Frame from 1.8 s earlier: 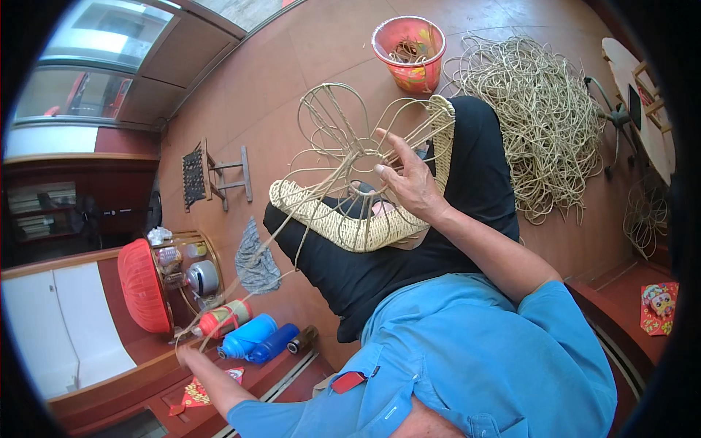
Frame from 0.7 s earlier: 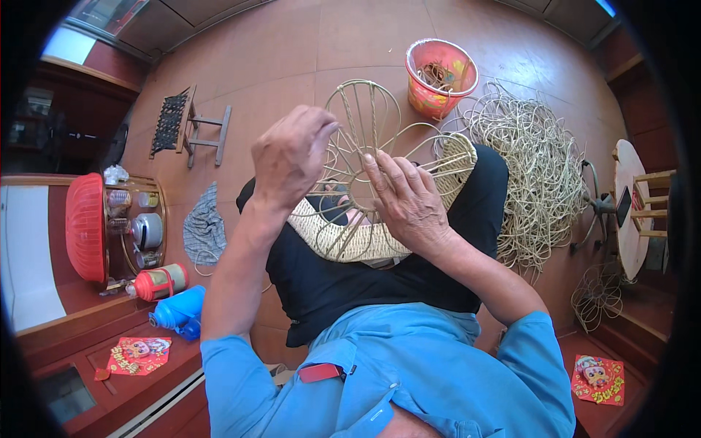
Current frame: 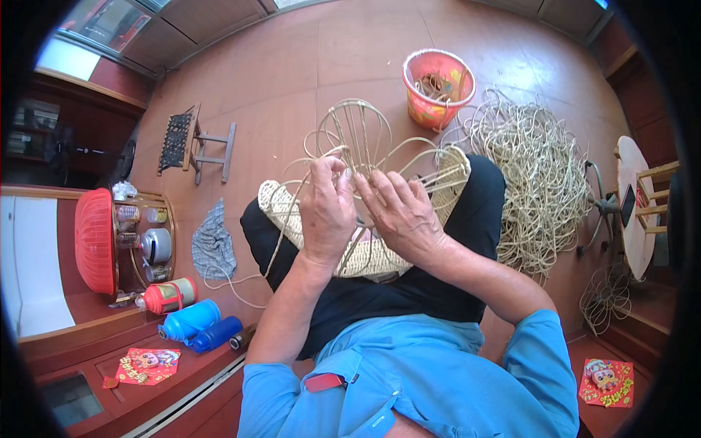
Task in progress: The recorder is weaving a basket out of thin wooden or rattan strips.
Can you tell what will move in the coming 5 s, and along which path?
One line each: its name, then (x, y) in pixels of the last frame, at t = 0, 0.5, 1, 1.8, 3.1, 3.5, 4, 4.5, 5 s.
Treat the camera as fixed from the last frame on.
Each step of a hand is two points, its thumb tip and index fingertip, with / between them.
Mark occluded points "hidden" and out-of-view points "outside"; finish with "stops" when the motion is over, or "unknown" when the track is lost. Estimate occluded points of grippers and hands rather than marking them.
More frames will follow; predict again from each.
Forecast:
long rattan weaving strand: (287, 219) (285, 236) (284, 233) (196, 188) (304, 180) (324, 214) (282, 242) (246, 306) (279, 279)
left hand: (346, 175)/(338, 161) (359, 171)/(353, 163) (346, 195)/(337, 182) (137, 238)/(137, 232) (286, 187)/(290, 178) (315, 224)/(323, 216) (321, 265)/(330, 244) (212, 315)/(215, 311) (260, 239)/(251, 236)
right hand: (377, 212)/(361, 175) (380, 217)/(366, 187) (383, 203)/(364, 183) (374, 212)/(346, 185) (373, 210)/(345, 183) (370, 212)/(343, 184) (345, 207)/(343, 175) (342, 203)/(338, 169) (345, 201)/(343, 166)

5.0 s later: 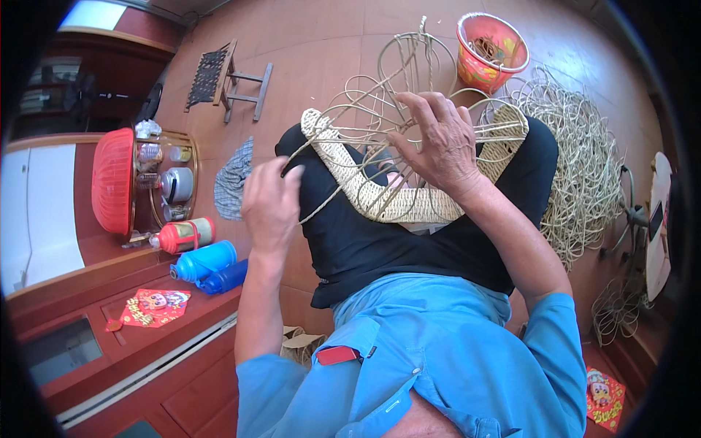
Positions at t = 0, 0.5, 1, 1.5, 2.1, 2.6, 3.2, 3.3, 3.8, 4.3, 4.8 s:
long rattan weaving strand: (312, 214) (317, 213) (253, 225) (331, 196) (269, 292) (362, 182) (343, 141) (349, 143) (355, 148) (292, 163) (328, 172)
left hand: (297, 168)/(287, 164) (313, 147)/(299, 151) (214, 271)/(214, 283) (318, 165)/(312, 163) (215, 277)/(211, 288) (359, 190)/(357, 181) (332, 150)/(340, 137) (339, 152)/(346, 139) (346, 151)/(352, 141) (410, 189)/(411, 186) (355, 192)/(360, 182)
right hand: (397, 135)/(400, 96) (397, 138)/(400, 100) (395, 135)/(401, 98) (393, 137)/(396, 97) (392, 131)/(393, 99) (394, 137)/(396, 99) (395, 133)/(397, 97) (396, 134)/(397, 98) (395, 134)/(398, 99) (406, 148)/(398, 106) (397, 153)/(389, 110)

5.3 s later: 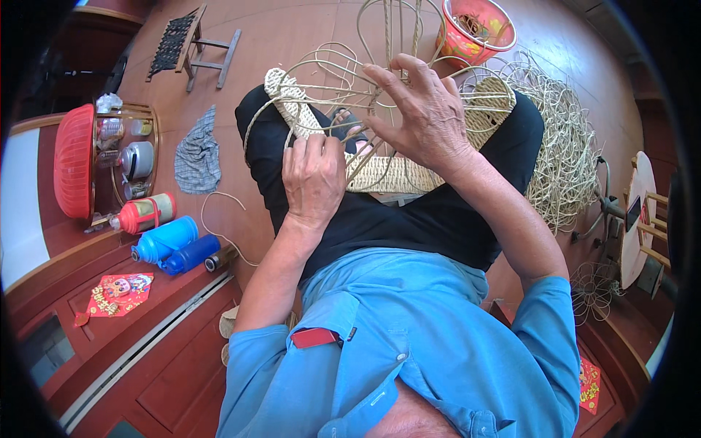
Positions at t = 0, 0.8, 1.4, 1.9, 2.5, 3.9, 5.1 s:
partly woven basket frame: (386, 109) (389, 106) (405, 34) outside (447, 21) (410, 97) (407, 98)
long rattan weaving strand: (291, 131) (264, 117) (288, 127) (229, 182) (279, 145) (214, 100) (301, 33)
left hand: (341, 150)/(334, 150) (430, 183)/(420, 191) (325, 159)/(329, 155) (172, 224)/(183, 217) (229, 153)/(228, 145) (167, 120)/(177, 121) (407, 22)/(397, 16)
right hand: (372, 117)/(368, 69) (388, 119)/(355, 97) outside outside (465, 13)/outside (441, 129)/(458, 104) (424, 102)/(417, 69)

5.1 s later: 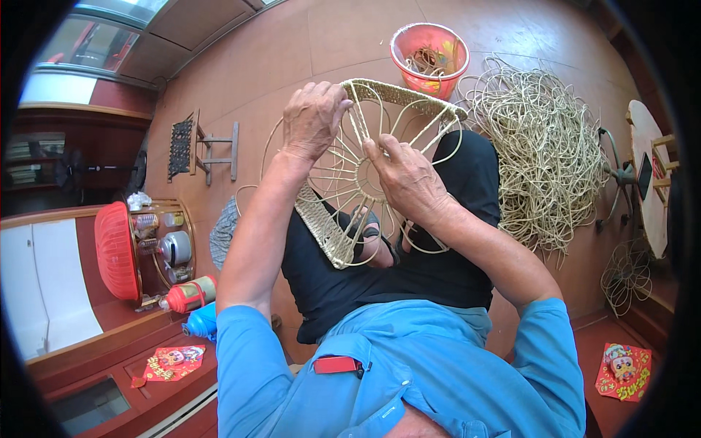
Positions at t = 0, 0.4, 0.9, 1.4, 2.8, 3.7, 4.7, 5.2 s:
long rattan weaving strand: (268, 145) (284, 140) (282, 139) (302, 172) (313, 108) (322, 196) (325, 163) (332, 193)
left hand: (351, 100)/(340, 98) (355, 116)/(344, 117) (351, 139)/(341, 128) (280, 176)/(280, 165) (338, 150)/(338, 142) (363, 219)/(366, 209) (318, 178)/(315, 170) (380, 227)/(377, 222)
right hand: (388, 171)/(370, 144) (384, 171)/(371, 150) (387, 164)/(374, 147) (388, 174)/(358, 155) (389, 174)/(357, 148) (384, 171)/(365, 151) (358, 165)/(360, 140) (369, 162)/(363, 140)

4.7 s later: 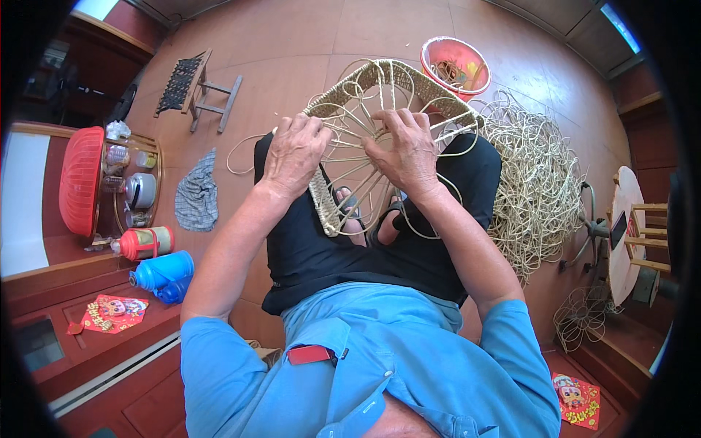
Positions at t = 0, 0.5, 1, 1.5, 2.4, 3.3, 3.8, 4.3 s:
long rattan weaving strand: (334, 129) (336, 159) (301, 221) (225, 233) (282, 229) (190, 266) (286, 222) (225, 264)
left hand: (322, 142)/(322, 133) (374, 204)/(373, 198) (326, 247)/(321, 228) (205, 274)/(206, 269) (295, 173)/(281, 178) (158, 323)/(155, 329) (283, 171)/(272, 166) (169, 251)/(165, 254)
right hand: (368, 140)/(378, 117) (380, 139)/(381, 118) (367, 156)/(378, 107) (363, 153)/(376, 102) (366, 151)/(378, 104) (366, 149)/(376, 106) (361, 149)/(372, 105) (365, 149)/(369, 110)

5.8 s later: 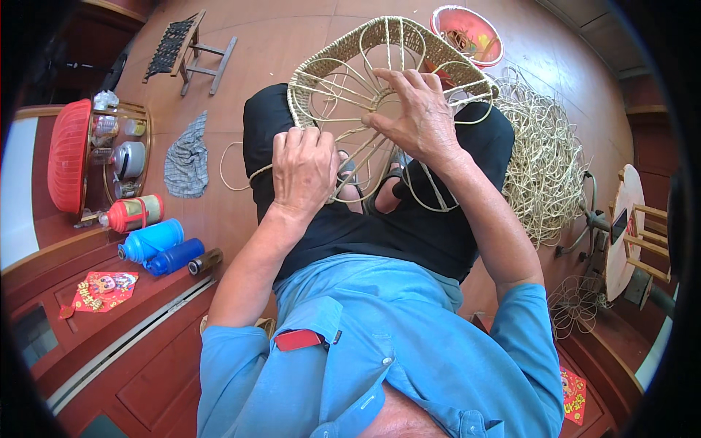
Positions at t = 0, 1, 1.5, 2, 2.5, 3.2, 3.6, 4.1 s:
partly woven basket frame: (388, 107) (388, 117) (399, 98) (399, 35) (414, 13) (385, 70) (372, 100) (380, 99)
long rattan weaving strand: (257, 172) (275, 170) (272, 151) (304, 87) outside (271, 67) (311, 32) (281, 145)
left hand: (332, 151)/(327, 145) (406, 178)/(398, 177) (396, 176)/(394, 171) (303, 117)/(299, 93) (272, 34)/(251, 8) (293, 96)/(291, 88) (290, 61)/(298, 50) (248, 160)/(243, 139)
right hand: (370, 118)/(378, 69) (366, 109)/(337, 91) (380, 83)/(352, 71) (406, 12)/outside outside (415, 53)/(426, 19) (379, 100)/(417, 82) (385, 99)/(417, 83)

